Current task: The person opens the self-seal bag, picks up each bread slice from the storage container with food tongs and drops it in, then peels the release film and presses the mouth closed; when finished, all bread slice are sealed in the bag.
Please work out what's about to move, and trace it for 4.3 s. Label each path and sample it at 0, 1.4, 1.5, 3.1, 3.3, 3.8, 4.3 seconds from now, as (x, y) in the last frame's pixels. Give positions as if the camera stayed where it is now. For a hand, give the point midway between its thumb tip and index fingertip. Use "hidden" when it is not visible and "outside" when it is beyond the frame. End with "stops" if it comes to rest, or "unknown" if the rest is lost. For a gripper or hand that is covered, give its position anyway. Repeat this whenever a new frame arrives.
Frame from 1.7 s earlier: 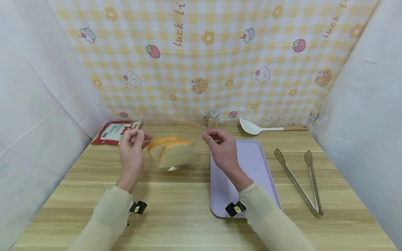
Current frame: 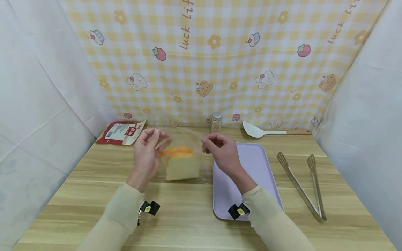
left hand: (154, 131) (150, 135) (151, 135) (150, 123) (151, 123) (154, 122) (154, 125)
right hand: (201, 141) (207, 138) (207, 138) (216, 122) (180, 125) (151, 120) (151, 124)

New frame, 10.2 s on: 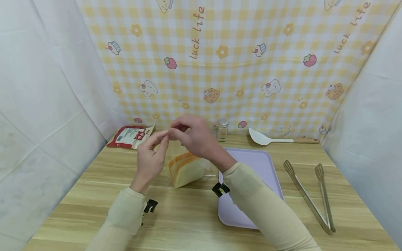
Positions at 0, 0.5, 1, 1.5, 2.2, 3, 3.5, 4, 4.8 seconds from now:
clear self-seal bag with bread slices: (188, 164) (187, 163) (187, 162) (187, 163) (184, 162) (182, 162) stops
thin clear release film strip: hidden (177, 128) (187, 122) (209, 118) (235, 114) (256, 117) (271, 116) (286, 138) (296, 175)
left hand: (166, 135) (164, 133) (161, 131) (158, 132) (153, 132) (151, 133) (151, 133) (150, 132) (154, 133)
right hand: (166, 130) (177, 119) (194, 115) (221, 107) (254, 106) (282, 108) (293, 109) (307, 129) (303, 172)

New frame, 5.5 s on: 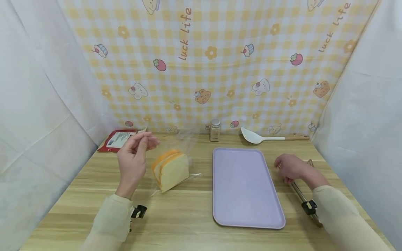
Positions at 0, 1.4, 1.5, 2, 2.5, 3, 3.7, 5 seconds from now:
clear self-seal bag with bread slices: (173, 163) (173, 163) (174, 163) (175, 162) (177, 163) (178, 163) stops
left hand: (145, 135) (136, 133) (138, 134) (146, 137) stops
right hand: (277, 169) (195, 135) (196, 135) (199, 135) (203, 135) (205, 133) stops

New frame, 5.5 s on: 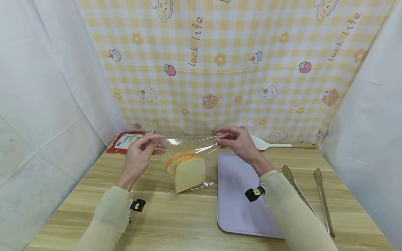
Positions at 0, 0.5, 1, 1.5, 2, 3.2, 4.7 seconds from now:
left hand: (158, 139) (157, 141) (158, 138) (156, 138) (159, 137) (163, 139) (165, 152)
right hand: (214, 137) (214, 138) (214, 137) (216, 137) (212, 133) (198, 147) (213, 142)

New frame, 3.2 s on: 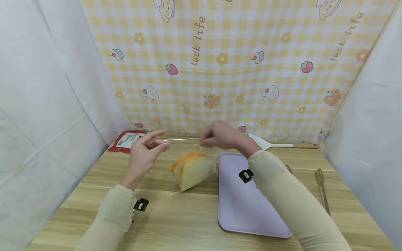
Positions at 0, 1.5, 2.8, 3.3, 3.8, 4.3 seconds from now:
clear self-seal bag with bread slices: (191, 166) (190, 164) (189, 166) (186, 174) (183, 180) (183, 179)
left hand: (165, 138) (167, 151) (162, 146) (165, 150) (166, 159) (167, 160)
right hand: (200, 146) (214, 142) (211, 149) (207, 157) (204, 163) (204, 166)

